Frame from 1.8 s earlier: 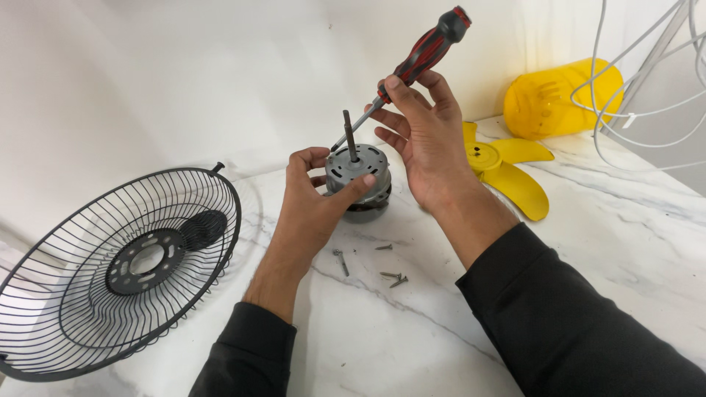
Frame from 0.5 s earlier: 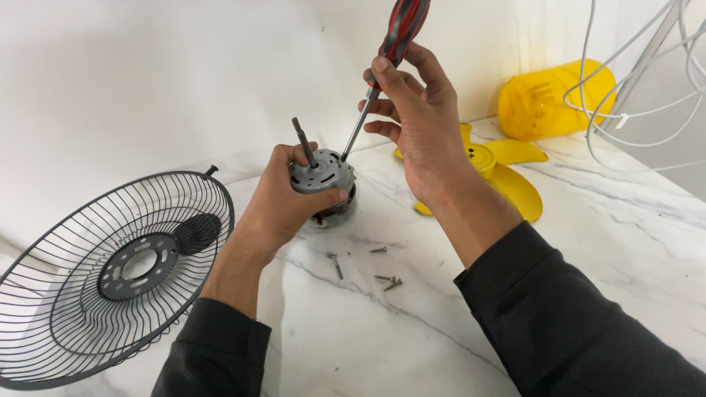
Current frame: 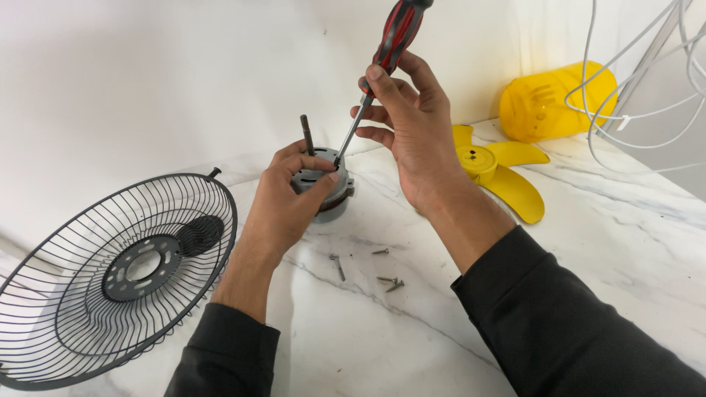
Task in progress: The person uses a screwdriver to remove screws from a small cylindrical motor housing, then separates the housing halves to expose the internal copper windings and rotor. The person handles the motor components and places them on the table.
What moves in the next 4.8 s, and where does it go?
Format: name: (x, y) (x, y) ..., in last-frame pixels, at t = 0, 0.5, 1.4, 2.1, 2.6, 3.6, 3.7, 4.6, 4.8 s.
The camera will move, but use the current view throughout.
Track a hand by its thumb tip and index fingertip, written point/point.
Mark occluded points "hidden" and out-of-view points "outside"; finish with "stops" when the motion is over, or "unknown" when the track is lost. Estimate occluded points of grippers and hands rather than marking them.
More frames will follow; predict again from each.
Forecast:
red and black screwdriver: (378, 73) (365, 75) (346, 70) stops
right hand: (372, 74)/(375, 62) (354, 80)/(360, 62) (332, 98)/(354, 75) (344, 85)/(343, 84) (331, 87)/(333, 83) (335, 87)/(340, 85) (337, 87)/(340, 84) (337, 84)/(338, 82) (331, 90)/(344, 82)

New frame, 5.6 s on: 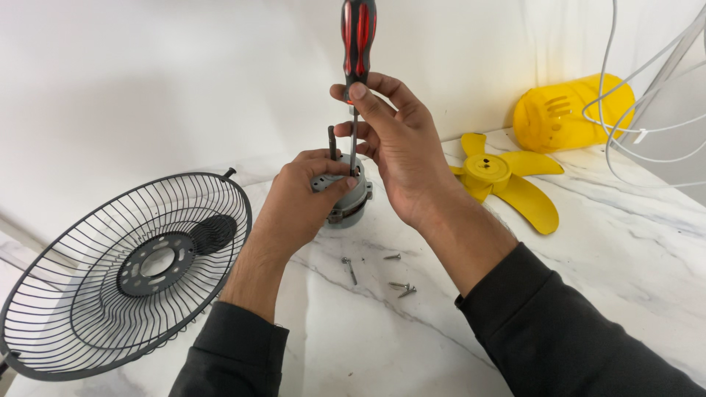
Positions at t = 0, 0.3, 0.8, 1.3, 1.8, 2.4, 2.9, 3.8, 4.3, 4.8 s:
red and black screwdriver: (356, 71) (369, 57) (401, 130) (388, 140) (382, 140) (384, 140) (384, 142) (392, 140) (394, 132) (393, 128)
short metal screw: hidden (358, 175) (356, 174) (355, 173) (355, 175) (320, 156) (371, 214) (382, 271) stops
left hand: (351, 180)/(351, 173) (351, 183)/(355, 178) (357, 179)/(353, 171) (353, 176)/(353, 172) (358, 180)/(351, 180) (318, 159)/(320, 162) (370, 221)/(372, 209) (331, 190)/(287, 160) (362, 223)/(321, 158) (357, 221)/(317, 159)
right hand: (354, 90)/(356, 84) (378, 65)/(368, 63) (410, 127)/(399, 140) (390, 141)/(388, 152) (382, 144)/(384, 153) (385, 144)/(384, 153) (383, 145)/(386, 152) (393, 142)/(390, 152) (396, 137)/(391, 144) (394, 133)/(391, 139)

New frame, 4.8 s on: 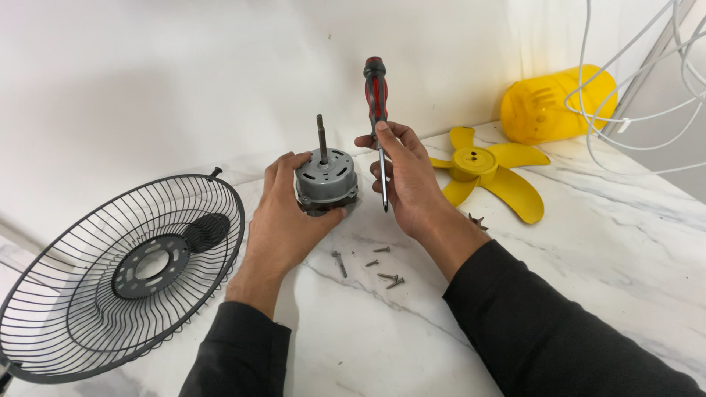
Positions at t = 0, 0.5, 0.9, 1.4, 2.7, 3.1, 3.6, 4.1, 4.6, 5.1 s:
red and black screwdriver: (378, 119) (381, 116) (379, 111) (366, 96) (343, 104) (335, 101) (345, 103) (342, 101) (361, 97) (363, 99)
left hand: (345, 214)/(303, 153) (349, 215)/(304, 158) (352, 206)/(291, 167) (345, 216)/(304, 163) (345, 216)/(307, 160) (345, 212)/(306, 161) (345, 213)/(307, 162) (344, 212)/(307, 160) (336, 211)/(288, 167) (337, 207)/(284, 162)
right hand: (379, 124)/(377, 130) (378, 121)/(380, 127) (373, 121)/(375, 123) (360, 107)/(363, 105) (334, 124)/(343, 110) (329, 119)/(331, 107) (330, 121)/(337, 104) (329, 121)/(341, 107) (348, 109)/(356, 103) (350, 111)/(361, 105)

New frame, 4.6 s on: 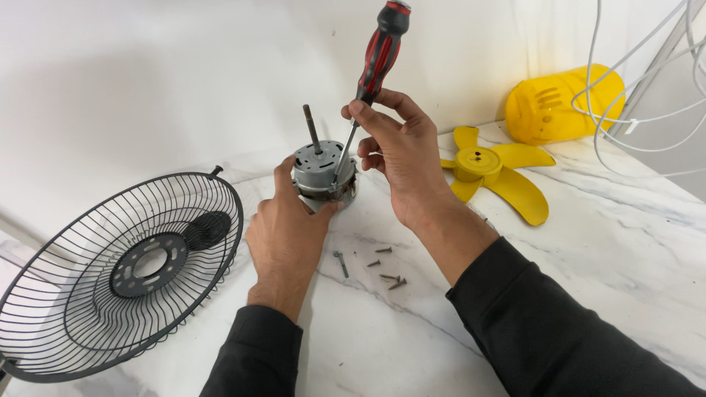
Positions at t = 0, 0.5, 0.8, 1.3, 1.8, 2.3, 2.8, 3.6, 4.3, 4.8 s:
red and black screwdriver: (366, 94) (368, 96) (368, 97) (369, 99) (368, 99) (374, 99) (391, 96) (392, 134) (394, 137) (391, 143)
long metal bolt: (333, 186) (328, 182) (326, 180) (319, 181) (312, 179) hidden hidden (306, 166) (310, 172) (315, 173)
left hand: (338, 210)/(290, 164) (339, 205)/(287, 159) (329, 189)/(293, 172) (318, 187)/(285, 193) (308, 184)/(309, 191) (307, 182)/(307, 188) (310, 172)/(279, 170) (302, 174)/(276, 152) (309, 182)/(307, 169) (311, 179)/(314, 171)
right hand: (354, 106)/(361, 100) (355, 108)/(366, 103) (355, 110)/(363, 104) (355, 108)/(362, 106) (354, 111)/(359, 108) (361, 106)/(367, 107) (377, 105)/(382, 108) (387, 132)/(386, 138) (391, 132)/(390, 143) (388, 134)/(382, 140)

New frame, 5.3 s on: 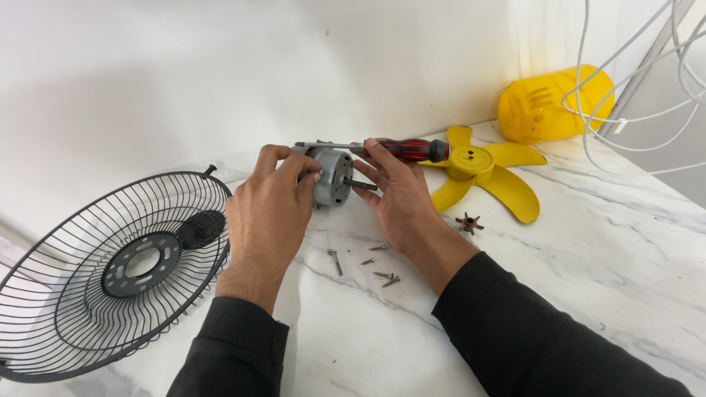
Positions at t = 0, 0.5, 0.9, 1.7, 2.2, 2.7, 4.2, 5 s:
tiny metal nut: hidden hidden (313, 175) (350, 252) stops
left hand: (312, 179)/(308, 178) (324, 180)/(318, 177) (325, 176)/(320, 172) (326, 181)/(321, 175) (325, 182)/(320, 169) (324, 180)/(324, 165) (324, 181)/(319, 169) (323, 179)/(322, 172)

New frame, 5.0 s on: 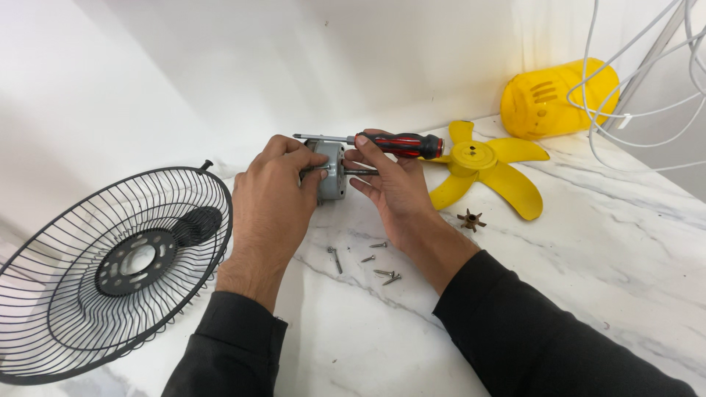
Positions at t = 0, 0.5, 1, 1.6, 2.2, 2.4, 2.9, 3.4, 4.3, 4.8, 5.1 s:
red and black screwdriver: (373, 141) (372, 141) (370, 140) (371, 140) (371, 140) (372, 140) (370, 139) (390, 132) (382, 157) (352, 185) (354, 192)
gray cylindrical fan motor: (319, 170) (319, 170) (318, 169) (322, 170) (313, 167) (313, 160) (312, 165) (307, 167) (296, 176) stops
long metal bolt: (322, 168) (326, 170) (326, 167) (314, 134) (356, 255) stops
left hand: (322, 173)/(321, 166) (320, 175)/(318, 172) (321, 172)/(319, 167) (319, 143)/(318, 119) (365, 245)/(358, 237) (356, 194)/(346, 202) (351, 187)/(262, 127) (321, 174)/(267, 146) (249, 155)/(256, 163) (308, 168)/(263, 155) (311, 173)/(261, 154)
right hand: (362, 140)/(365, 135) (360, 140)/(365, 136) (360, 140)/(364, 136) (360, 139)/(365, 135) (362, 140)/(365, 136) (362, 138)/(365, 135) (363, 137)/(365, 134) (394, 122)/(387, 134) (363, 145)/(373, 136) (354, 203)/(338, 179) (359, 203)/(347, 193)

